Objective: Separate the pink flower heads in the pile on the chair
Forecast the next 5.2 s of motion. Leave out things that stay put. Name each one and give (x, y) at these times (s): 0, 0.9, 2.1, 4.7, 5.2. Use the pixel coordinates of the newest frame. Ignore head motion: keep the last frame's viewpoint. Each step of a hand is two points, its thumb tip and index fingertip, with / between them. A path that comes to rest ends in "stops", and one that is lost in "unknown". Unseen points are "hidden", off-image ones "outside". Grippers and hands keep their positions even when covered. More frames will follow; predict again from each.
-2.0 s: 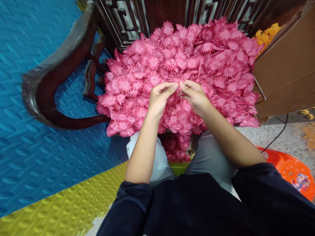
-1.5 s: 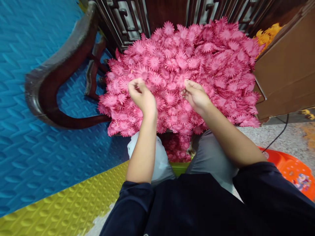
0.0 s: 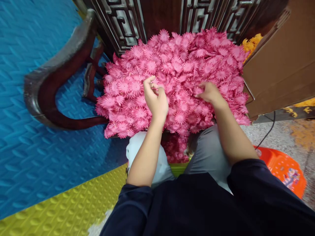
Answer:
pink flower head: (198, 91) (166, 88) hidden hidden hidden
left hand: (159, 84)/(156, 79) (165, 86)/(163, 92) (133, 83)/(128, 80) (177, 92)/(171, 82) (175, 88)/(174, 89)
right hand: (196, 96)/(197, 87) (161, 90)/(168, 85) (195, 96)/(199, 88) unknown

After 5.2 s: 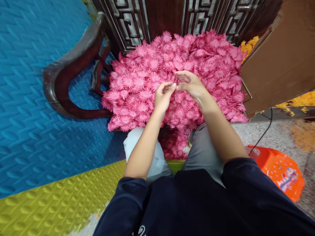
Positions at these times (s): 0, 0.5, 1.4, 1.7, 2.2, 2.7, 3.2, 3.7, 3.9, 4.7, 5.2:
left hand: (175, 83)/(174, 85) (170, 84)/(171, 90) (171, 81)/(167, 84) (171, 85)/(164, 88) (172, 85)/(163, 82) (174, 85)/(168, 81) (173, 82)/(171, 83) (171, 84)/(171, 85) (170, 84)/(169, 86) (171, 87)/(166, 80) (170, 87)/(166, 80)
right hand: (173, 88)/(172, 73) (172, 93)/(169, 74) (172, 89)/(169, 73) (174, 88)/(170, 74) (170, 90)/(167, 78) (170, 84)/(175, 83) (171, 81)/(172, 83) stops

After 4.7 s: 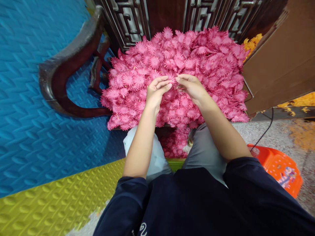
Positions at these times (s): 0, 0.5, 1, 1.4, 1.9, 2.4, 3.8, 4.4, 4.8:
left hand: (172, 86)/(167, 78) (171, 85)/(167, 79) (170, 81)/(165, 78) (155, 73)/(155, 75) (156, 80)/(153, 76) (174, 82)/(172, 83) (171, 83)/(170, 82) (171, 83)/(171, 83) (168, 84)/(168, 86)
right hand: (173, 77)/(175, 80) (172, 78)/(174, 79) (168, 82)/(173, 83) (175, 81)/(177, 82) (179, 79)/(181, 78) (173, 82)/(174, 83) (173, 80)/(173, 82) (175, 83)/(173, 86) (175, 85)/(173, 88)

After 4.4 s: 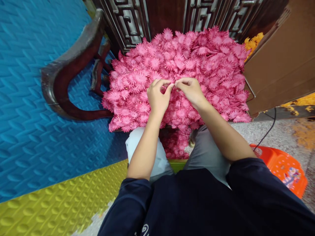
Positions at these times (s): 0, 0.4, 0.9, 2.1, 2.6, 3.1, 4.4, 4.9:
left hand: (172, 84)/(172, 84) (169, 85)/(169, 87) (143, 75)/(137, 71) (169, 84)/(170, 86) (170, 83)/(171, 84) unknown
right hand: (176, 84)/(174, 87) (176, 86)/(174, 89) (181, 81)/(179, 84) (174, 84)/(174, 86) (176, 83)/(175, 84) (182, 81)/(180, 81) (176, 82)/(175, 82) (179, 84)/(178, 82)

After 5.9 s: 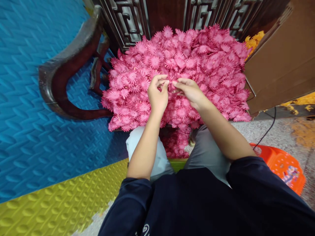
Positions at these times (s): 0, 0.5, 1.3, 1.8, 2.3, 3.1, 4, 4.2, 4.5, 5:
stack of pink flower heads: (171, 82) (171, 81) (171, 80) (174, 84) (173, 83) (178, 79) (171, 81) (171, 82) (175, 77) (169, 79)
left hand: (167, 82)/(167, 78) (165, 77)/(166, 76) (163, 80)/(162, 77) (171, 84)/(170, 84) (170, 83)/(171, 84) (168, 77)/(167, 81) (167, 79)/(168, 82) (169, 80)/(170, 83) (147, 73)/(149, 76) (173, 83)/(166, 75)
right hand: (169, 80)/(175, 86) (170, 81)/(177, 86) (175, 83)/(178, 85) (175, 83)/(174, 84) (176, 82)/(175, 84) (185, 81)/(184, 83) (170, 80)/(173, 83) (169, 81)/(173, 84) (177, 77)/(179, 83) (172, 81)/(175, 86)

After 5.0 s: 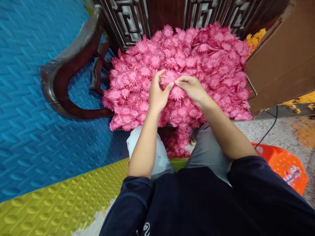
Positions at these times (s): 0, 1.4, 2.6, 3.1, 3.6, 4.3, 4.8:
stack of pink flower heads: (169, 78) (176, 84) (179, 87) (177, 83) (175, 83) (175, 81) (174, 78)
pink flower head: hidden hidden hidden hidden hidden (172, 81) (162, 75)
left hand: (174, 82)/(166, 74) (177, 83)/(172, 87) (177, 84)/(176, 86) (173, 80)/(172, 83) (172, 82)/(172, 83) (169, 80)/(169, 84) (154, 75)/(155, 80)
right hand: (172, 80)/(175, 85) (173, 82)/(176, 85) (177, 81)/(178, 83) (175, 79)/(177, 81) (175, 82)/(176, 80) (176, 82)/(178, 81) (178, 83)/(179, 80)

